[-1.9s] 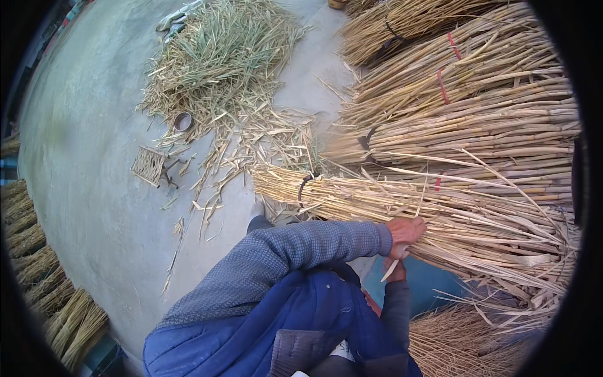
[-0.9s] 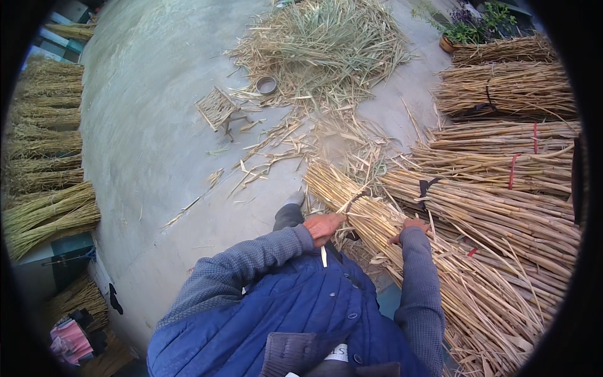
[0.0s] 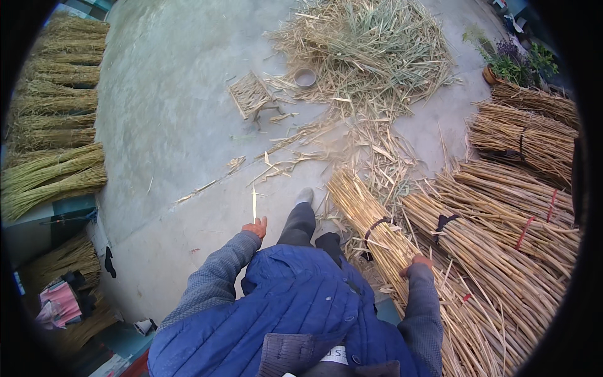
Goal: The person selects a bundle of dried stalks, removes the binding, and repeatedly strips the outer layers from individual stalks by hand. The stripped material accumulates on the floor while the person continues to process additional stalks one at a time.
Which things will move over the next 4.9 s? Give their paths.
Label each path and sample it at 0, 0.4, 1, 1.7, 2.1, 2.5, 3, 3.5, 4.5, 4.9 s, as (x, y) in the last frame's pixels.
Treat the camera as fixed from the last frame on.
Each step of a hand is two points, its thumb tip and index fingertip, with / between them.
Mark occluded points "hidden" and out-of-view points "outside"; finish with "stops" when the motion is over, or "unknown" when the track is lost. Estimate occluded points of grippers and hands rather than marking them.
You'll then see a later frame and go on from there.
bundle of dried stalks: (413, 269) (410, 268) (418, 263) (393, 229) (415, 265) (418, 272) (404, 248) (396, 235) (397, 224) (398, 224)
pale dried leaf strip: (254, 203) (256, 174) stops
left hand: (260, 233)/(261, 221) (266, 242)/(263, 235) (268, 234)/(266, 228) (246, 228)/(243, 223) (252, 208)/(252, 203) (256, 187)/(256, 182) (257, 199)/(257, 191) (231, 217)/(230, 212) (259, 232)/(255, 227) (260, 239)/(256, 234)
right hand: (401, 275)/(417, 262) (400, 275)/(416, 263) (416, 273)/(432, 262) (389, 234)/(404, 225) (386, 233)/(399, 222) (393, 217)/(395, 214) (379, 238)/(387, 226) (388, 223)/(392, 216) (402, 234)/(410, 222) (415, 234)/(419, 221)

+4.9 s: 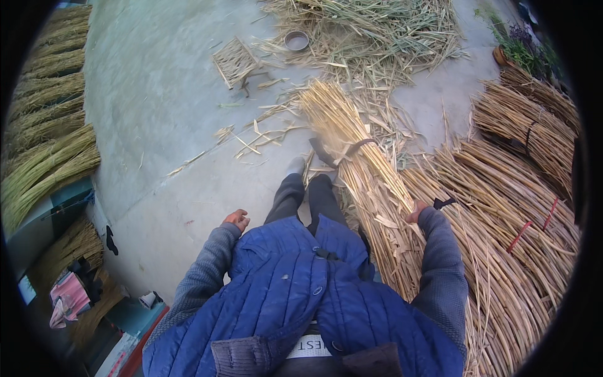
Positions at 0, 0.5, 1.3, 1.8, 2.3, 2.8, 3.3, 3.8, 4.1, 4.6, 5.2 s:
bundle of dried stalks: (391, 207) (390, 203) (382, 201) (384, 198) (367, 200) (367, 211) (367, 208) (369, 208) (360, 214) (368, 206) (372, 230)
left hand: (248, 219)/(244, 213) (255, 221)/(251, 215) (240, 223)/(237, 216) (246, 219)/(242, 213) (252, 224)/(249, 219) (246, 218)/(242, 212) (251, 225)/(248, 219) (227, 211)/(225, 205) (202, 214)/(202, 210) (202, 206)/(201, 201) (194, 164)/(195, 158)
right hand: (407, 221)/(413, 206) (391, 209)/(401, 186) (369, 206)/(374, 197) (366, 212)/(372, 203) (358, 221)/(359, 209) (353, 230)/(360, 216) (352, 231)/(365, 210) (353, 233)/(365, 222) (326, 227)/(338, 220) (320, 210)/(328, 206) (303, 210)/(314, 208)

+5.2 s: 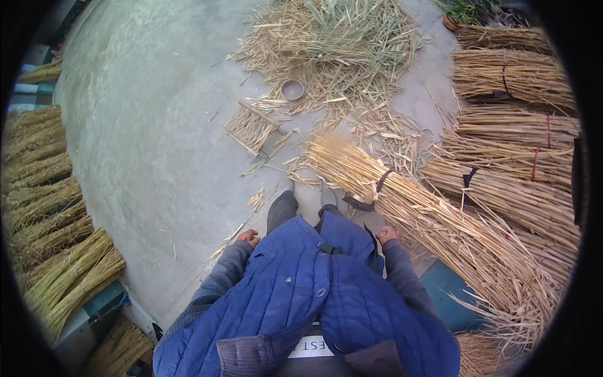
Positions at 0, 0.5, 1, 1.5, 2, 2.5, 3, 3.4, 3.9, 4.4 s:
black cloth binding strap: (379, 186) (379, 186) (375, 186) (384, 195) (382, 193) (373, 194) (371, 193) (377, 203) (413, 216) (377, 209)
left hand: (259, 239)/(255, 233) (233, 215)/(232, 209) (225, 224)/(224, 219) (231, 212)/(230, 207) (229, 210)/(228, 205) (228, 210)/(227, 206) (233, 206)/(232, 202) (241, 207)/(241, 203) (239, 208)/(239, 204) (238, 203)/(237, 198)
right hand: (374, 237)/(380, 231) (346, 242)/(353, 240) (358, 209)/(359, 210) (372, 222)/(370, 221) (377, 222)/(375, 219) (360, 216)/(362, 216) (361, 212)/(360, 213) (368, 227)/(367, 227) (414, 253)/(415, 246) (360, 234)/(365, 231)

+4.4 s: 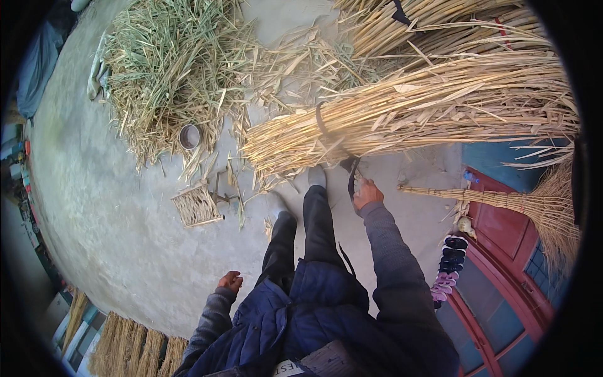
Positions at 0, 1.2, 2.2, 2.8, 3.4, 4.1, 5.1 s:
black cloth binding strap: (347, 158) (467, 77) (393, 239) (392, 244) (372, 224) stops
left hand: (242, 279)/(239, 274) (242, 273)/(239, 268) (227, 261)/(224, 254) (243, 272)/(240, 266) (249, 280)/(245, 274) (252, 298)/(248, 292) (205, 279)/(204, 275)

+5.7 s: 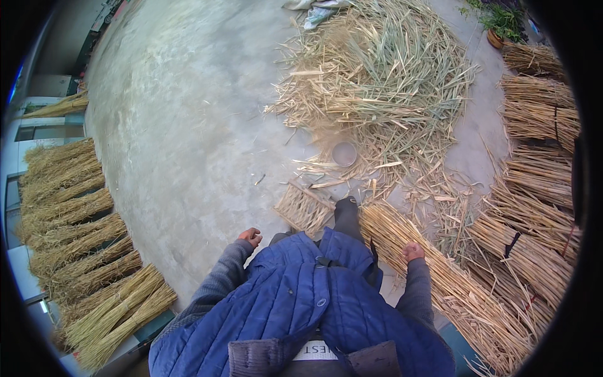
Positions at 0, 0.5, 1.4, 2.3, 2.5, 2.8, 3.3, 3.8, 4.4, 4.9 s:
pile of stripped leaves: (377, 75) (377, 75) (377, 75) (365, 83) (366, 80) (365, 73) (360, 81) (377, 85) stops
left hand: (261, 238)/(258, 233) (249, 204)/(248, 207) (299, 149)/(299, 147) (330, 130)/(330, 124) (327, 126)/(329, 117) (327, 123)/(330, 113) (325, 123)/(330, 113) (321, 131)/(326, 120) (321, 125)/(321, 118) (281, 140)/(280, 133)
right hand: (405, 247)/(405, 246) (411, 231)/(411, 231) (378, 212)/(380, 214) (362, 115)/(358, 117) (367, 116)/(368, 115) (391, 92)/(390, 92) (387, 94)/(385, 97) (381, 142)/(388, 139) (383, 208)/(386, 203) (369, 214)/(373, 211)

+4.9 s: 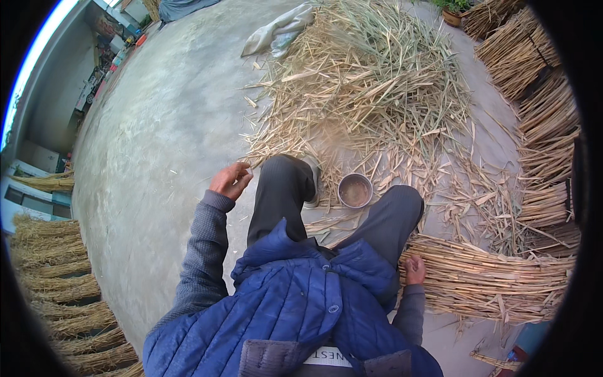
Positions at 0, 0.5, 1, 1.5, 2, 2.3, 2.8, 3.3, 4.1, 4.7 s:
left hand: (250, 179)/(246, 168) (231, 202)/(226, 192) (229, 228)/(223, 220) (241, 220)/(236, 211) (238, 228)/(234, 220) (237, 213)/(234, 205) (246, 183)/(245, 174) (258, 185)/(258, 178) (260, 189)/(258, 185) (255, 195)/(254, 187)
right hand: (407, 261)/(411, 256) (398, 269)/(400, 267) (399, 268)/(400, 265) (394, 287)/(395, 285) (399, 283)/(398, 281) (394, 293)/(395, 293) (395, 293)/(397, 291) (388, 293)/(391, 292) (386, 292)/(385, 292) (385, 293)/(385, 295)

